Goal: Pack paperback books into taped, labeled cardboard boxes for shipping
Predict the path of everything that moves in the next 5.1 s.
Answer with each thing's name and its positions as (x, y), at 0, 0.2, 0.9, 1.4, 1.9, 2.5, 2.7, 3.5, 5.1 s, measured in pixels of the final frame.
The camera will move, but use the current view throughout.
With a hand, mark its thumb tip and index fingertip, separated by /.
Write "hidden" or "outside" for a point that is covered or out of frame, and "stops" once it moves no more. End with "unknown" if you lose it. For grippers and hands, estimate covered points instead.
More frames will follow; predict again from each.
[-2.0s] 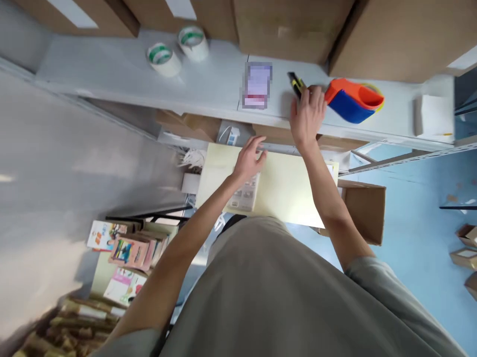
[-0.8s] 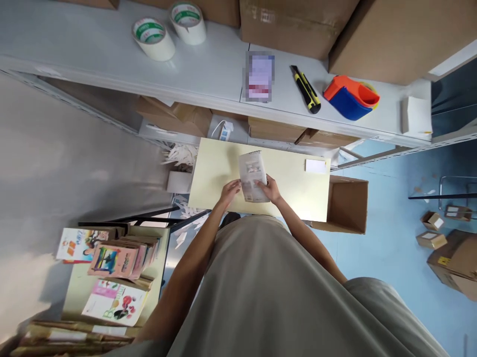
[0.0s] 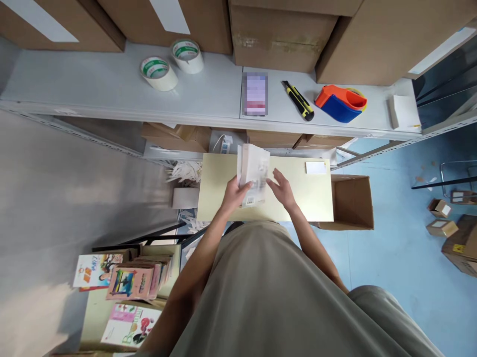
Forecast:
plastic-wrapped paperback book: (254, 175) (258, 174) (254, 179) (245, 184) (236, 178) (228, 178) (224, 179) (228, 175) (228, 175)
left hand: (254, 181)/(251, 176) (260, 196)/(261, 183) (233, 184)/(234, 176) (251, 198)/(247, 185) (234, 185)/(237, 180) (216, 182)/(218, 179) (212, 187)/(215, 185) outside/(159, 334) unknown
right hand: (262, 179)/(267, 170) (246, 186)/(252, 183) (273, 176)/(264, 179) (246, 185)/(249, 192) (230, 183)/(235, 177) (220, 193)/(225, 189) (224, 199)/(231, 196) (162, 313)/(169, 289) outside

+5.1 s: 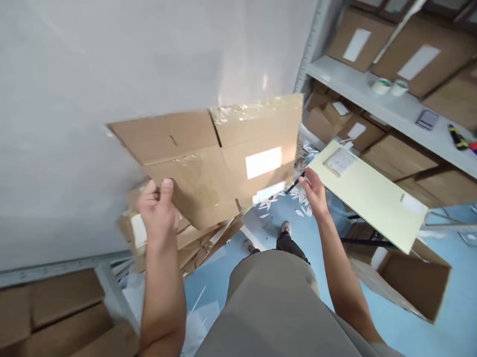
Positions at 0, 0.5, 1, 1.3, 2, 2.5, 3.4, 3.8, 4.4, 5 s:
brown cardboard box with white labels: hidden (378, 170) (399, 170) (404, 167) (409, 172) (405, 172) (405, 172) (404, 170) stops
right hand: (301, 179)/(303, 169) (403, 200)/(396, 199) (422, 200)/(416, 203) (419, 195)/(415, 199) (439, 181)/(418, 186) (435, 183)/(415, 185) (432, 180)/(418, 187) (446, 185)/(433, 188) (427, 181)/(432, 182) (430, 183)/(422, 184)

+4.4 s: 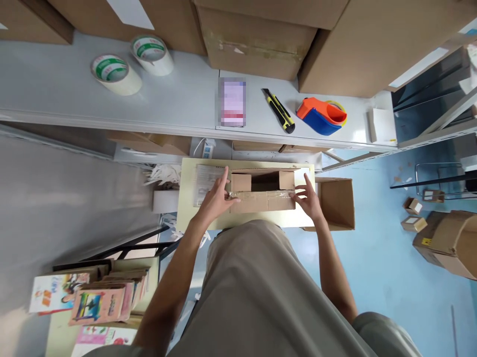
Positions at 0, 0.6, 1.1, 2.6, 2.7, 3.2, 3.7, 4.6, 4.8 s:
brown cardboard box with white labels: (262, 189) (265, 188) (267, 189) (242, 188) (242, 188) (242, 188) (242, 188) (258, 186) (259, 186)
orange and blue tape dispenser: (322, 116) (322, 116) (322, 116) (257, 185) (251, 191) (242, 200) (250, 205) (235, 187) (234, 188)
left hand: (237, 199)/(228, 170) (239, 192)/(237, 184) (238, 188)/(235, 186) (243, 200)/(246, 197) (223, 190)/(234, 189) (214, 190)/(224, 191) (217, 191)/(221, 195) (239, 185)/(239, 187) (240, 187)/(232, 178)
right hand: (290, 193)/(299, 175) (293, 193)/(291, 186) (296, 193)/(293, 188) (253, 201)/(262, 188) (249, 207)/(258, 193) (240, 217)/(250, 203) (241, 213)/(267, 208) (219, 194)/(252, 194) (216, 195)/(250, 195)

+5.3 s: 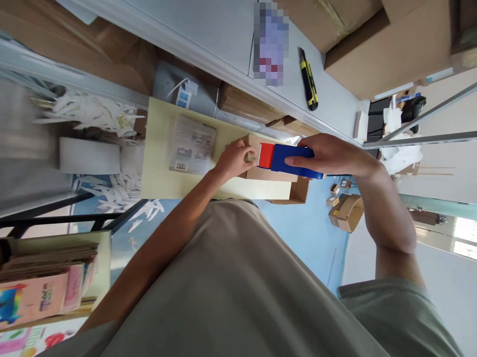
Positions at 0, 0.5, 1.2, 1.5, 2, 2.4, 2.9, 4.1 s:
brown cardboard box with white labels: (261, 159) (266, 160) (266, 164) (264, 166) (259, 166) (256, 166) (255, 167) (294, 170)
orange and blue tape dispenser: (288, 160) (294, 162) (307, 169) (313, 171) (324, 174) (318, 176) (308, 177) (327, 154)
left hand: (252, 164)/(254, 155) (251, 168)/(251, 153) (249, 156)/(246, 158) (245, 158)/(243, 160) (241, 159)/(240, 161) (240, 158)/(238, 158) (240, 160)/(237, 159) (299, 152)/(298, 136)
right hand: (280, 163)/(298, 165) (287, 165)/(298, 165) (307, 173)/(309, 174) unknown

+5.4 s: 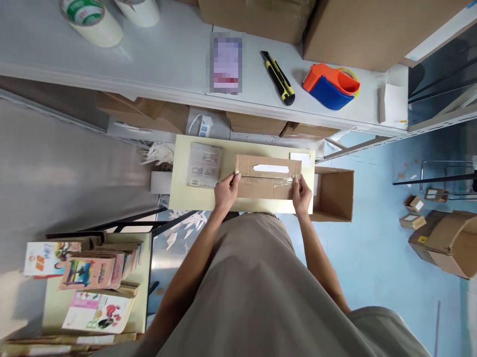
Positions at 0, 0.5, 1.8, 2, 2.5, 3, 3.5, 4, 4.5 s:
plastic-wrapped paperback book: (204, 166) (204, 166) (204, 166) (205, 165) (208, 168) (179, 161) (230, 156) (261, 138) (259, 169)
brown cardboard box with white labels: (267, 178) (256, 168) (257, 162) (265, 163) (265, 163) (265, 163) (265, 163) (256, 165) (252, 164)
left hand: (241, 174)/(241, 181) (226, 193)/(226, 190) (222, 185)/(222, 173) (206, 180)/(202, 169) (194, 174)/(194, 168) unknown

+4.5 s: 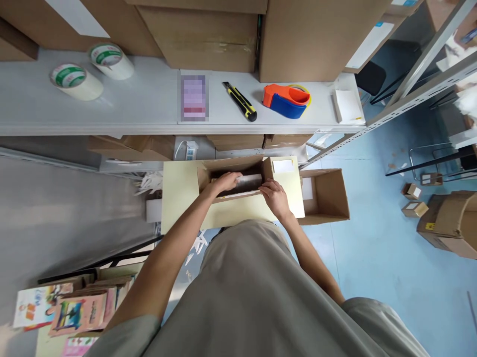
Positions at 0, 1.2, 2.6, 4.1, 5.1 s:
brown cardboard box with white labels: (236, 178) (237, 181) (243, 186) (235, 186) (235, 186)
orange and blue tape dispenser: (286, 100) (286, 100) (286, 100) (229, 182) (203, 209)
left hand: (239, 184)/(244, 180) (221, 184)/(198, 165) (216, 183)/(216, 183) (221, 198)/(224, 196) (192, 196)/(199, 201)
right hand: (262, 190)/(255, 190) (260, 180)/(267, 162) (266, 184)/(266, 187) (223, 192)/(233, 189) (189, 214)/(220, 213)

